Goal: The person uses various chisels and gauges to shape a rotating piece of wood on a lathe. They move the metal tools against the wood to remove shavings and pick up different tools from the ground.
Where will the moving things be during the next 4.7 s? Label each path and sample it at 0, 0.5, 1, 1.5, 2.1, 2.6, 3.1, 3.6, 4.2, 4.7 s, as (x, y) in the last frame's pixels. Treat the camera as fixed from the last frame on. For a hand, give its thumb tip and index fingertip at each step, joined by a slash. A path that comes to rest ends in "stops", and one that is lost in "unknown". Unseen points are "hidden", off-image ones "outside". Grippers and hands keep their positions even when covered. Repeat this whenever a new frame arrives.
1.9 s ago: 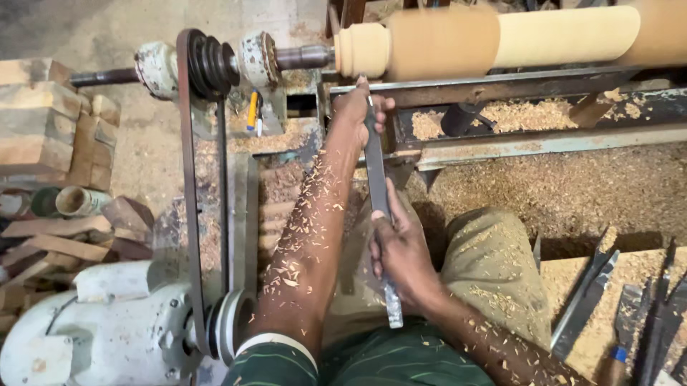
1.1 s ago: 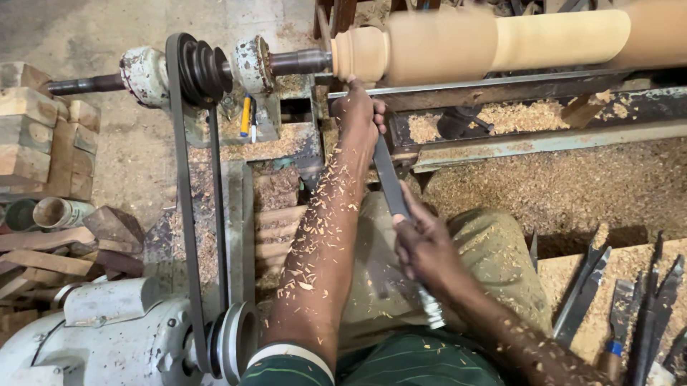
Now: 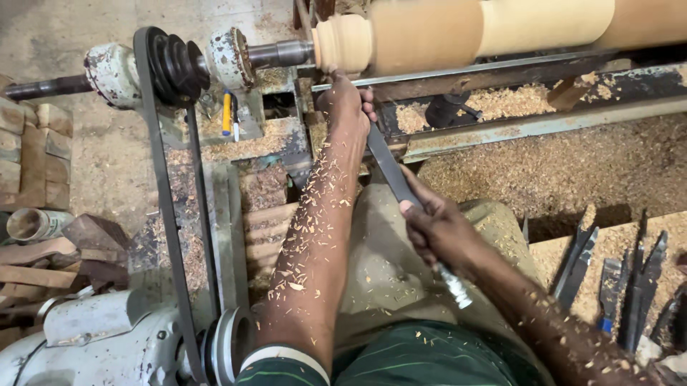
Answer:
long flat steel turning chisel: (397, 188) (349, 203) (362, 199) (390, 192) (399, 185) (339, 201) (368, 197) (400, 187) (417, 175) (415, 175)
left hand: (331, 64)/(355, 84) (341, 63)/(364, 97) (345, 64)/(369, 99) (336, 64)/(358, 88) (328, 65)/(352, 85) (344, 64)/(363, 94) (339, 66)/(353, 82) (333, 65)/(352, 85) (329, 63)/(352, 85) (327, 63)/(347, 88)
right hand: (404, 209)/(406, 167) (340, 232)/(363, 182) (354, 228)/(375, 185) (391, 216)/(399, 169) (408, 204)/(412, 166) (324, 227)/(353, 190) (361, 225)/(381, 175) (404, 204)/(407, 158) (428, 195)/(412, 151) (423, 193)/(409, 150)

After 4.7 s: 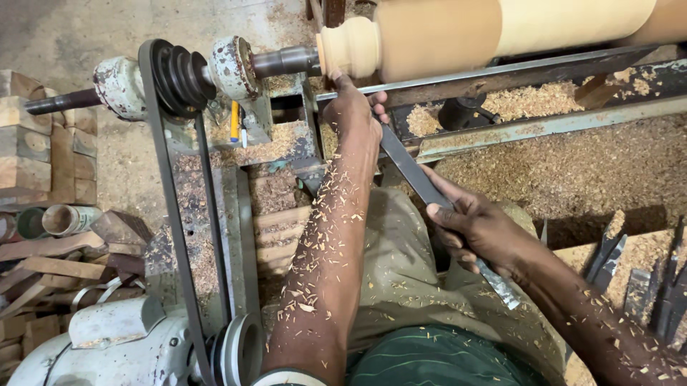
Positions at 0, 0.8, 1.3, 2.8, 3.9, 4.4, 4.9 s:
long flat steel turning chisel: (423, 187) (370, 212) (377, 209) (426, 191) (419, 203) (369, 220) (395, 214)
left hand: (334, 68)/(356, 92) (343, 68)/(359, 83) (346, 71)/(360, 84) (335, 70)/(355, 92) (352, 77)/(371, 89) (357, 79)/(370, 81) (361, 73)/(376, 86)
right hand: (429, 211)/(416, 163) (360, 238)/(379, 183) (366, 239)/(387, 191) (427, 209)/(419, 164) (419, 222)/(423, 182) (356, 248)/(381, 192) (387, 239)/(401, 187)

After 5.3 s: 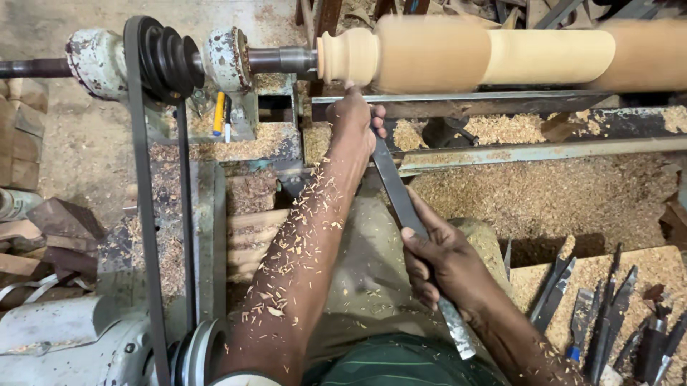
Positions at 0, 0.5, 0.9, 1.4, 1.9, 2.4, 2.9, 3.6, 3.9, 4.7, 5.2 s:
long flat steel turning chisel: (406, 214) (388, 220) (401, 215) (409, 208) (413, 200) (437, 195) (538, 277) (512, 315) (498, 307) (520, 282) (520, 282)
wooden-handled chisel with blue collar: (575, 341) (575, 341) (575, 341) (575, 341) (575, 341) (575, 341) (575, 341) (575, 341) (575, 341) (566, 310) (403, 178)
left hand: (348, 80)/(366, 100) (351, 80)/(371, 105) (347, 78)/(369, 102) (343, 77)/(362, 95) (338, 76)/(360, 97) (348, 107)/(371, 119) (355, 259)/(332, 242) (371, 269)/(373, 254) (359, 265)/(358, 256) (426, 260)/(424, 250) (374, 143)/(380, 147)
right hand: (406, 237)/(409, 189) (383, 246)/(395, 193) (399, 236)/(403, 191) (411, 230)/(410, 184) (422, 221)/(413, 178) (463, 222)/(462, 206) (529, 298)/(529, 316) (509, 332)/(509, 353) (509, 364)/(506, 365) (550, 331)/(555, 307) (415, 194)/(410, 163)

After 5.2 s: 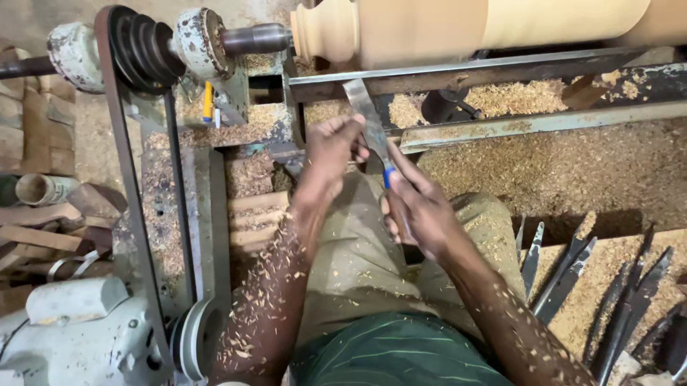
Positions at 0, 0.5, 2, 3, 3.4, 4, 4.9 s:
wooden-handled chisel with blue collar: (384, 162) (383, 128) (402, 120) (363, 133) (383, 129) (395, 126) (358, 143)
left hand: (360, 124)/(368, 127) (357, 86)/(362, 102) (369, 81)/(374, 101) (351, 88)/(355, 99) (362, 84)/(366, 100) (368, 83)/(394, 92) (357, 92)/(376, 105)
right hand: (395, 179)/(394, 145) (389, 142)/(386, 115) (417, 135)/(403, 108) (362, 152)/(370, 118) (389, 141)/(387, 113) (407, 125)/(404, 156) (368, 143)/(354, 171)

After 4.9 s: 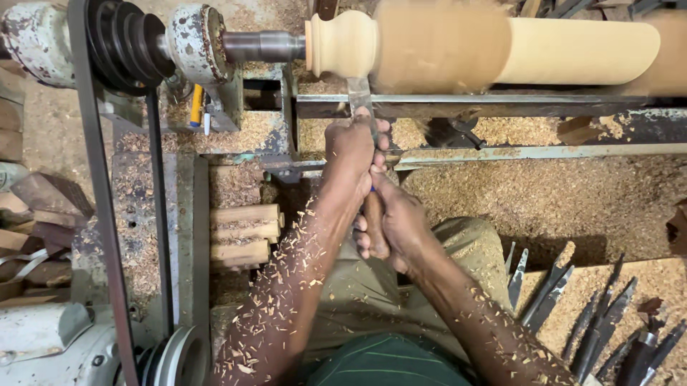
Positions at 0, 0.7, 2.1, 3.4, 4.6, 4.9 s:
wooden-handled chisel with blue collar: (368, 172) (343, 170) (300, 153) (288, 147) (300, 151) (304, 156)
left hand: (367, 113)/(385, 129) (353, 107)/(369, 132) (333, 109)/(328, 142) (333, 106)/(320, 140) (338, 109)/(329, 139) (339, 112)/(332, 133)
right hand: (378, 172)/(360, 200) (352, 172)/(331, 199) (300, 165)/(268, 164) (283, 156)/(257, 151) (299, 159)/(265, 164) (303, 161)/(264, 175)

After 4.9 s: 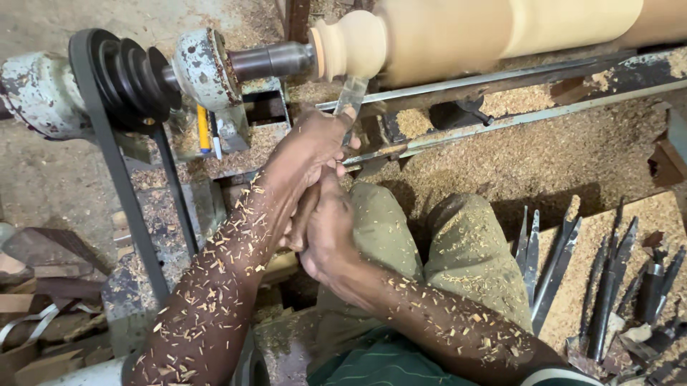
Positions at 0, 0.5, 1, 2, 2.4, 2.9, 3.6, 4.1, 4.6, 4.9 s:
wooden-handled chisel with blue collar: (327, 163) (349, 168) (379, 170) (427, 152) (436, 145) (431, 148) (370, 176) (348, 170) stops
left hand: (351, 113)/(345, 135) (364, 112)/(368, 143) (377, 110)/(387, 139) (394, 98)/(406, 112) (400, 95)/(413, 109) (398, 97)/(410, 110) (360, 117)/(370, 134) (328, 101)/(346, 117) (331, 97)/(348, 118) (332, 96)/(348, 116)
right hand: (332, 170)/(298, 190) (356, 174)/(338, 199) (388, 166)/(374, 197) (442, 145)/(436, 179) (450, 138)/(446, 171) (444, 142)/(440, 175) (390, 174)/(369, 203) (354, 161)/(349, 199) stops

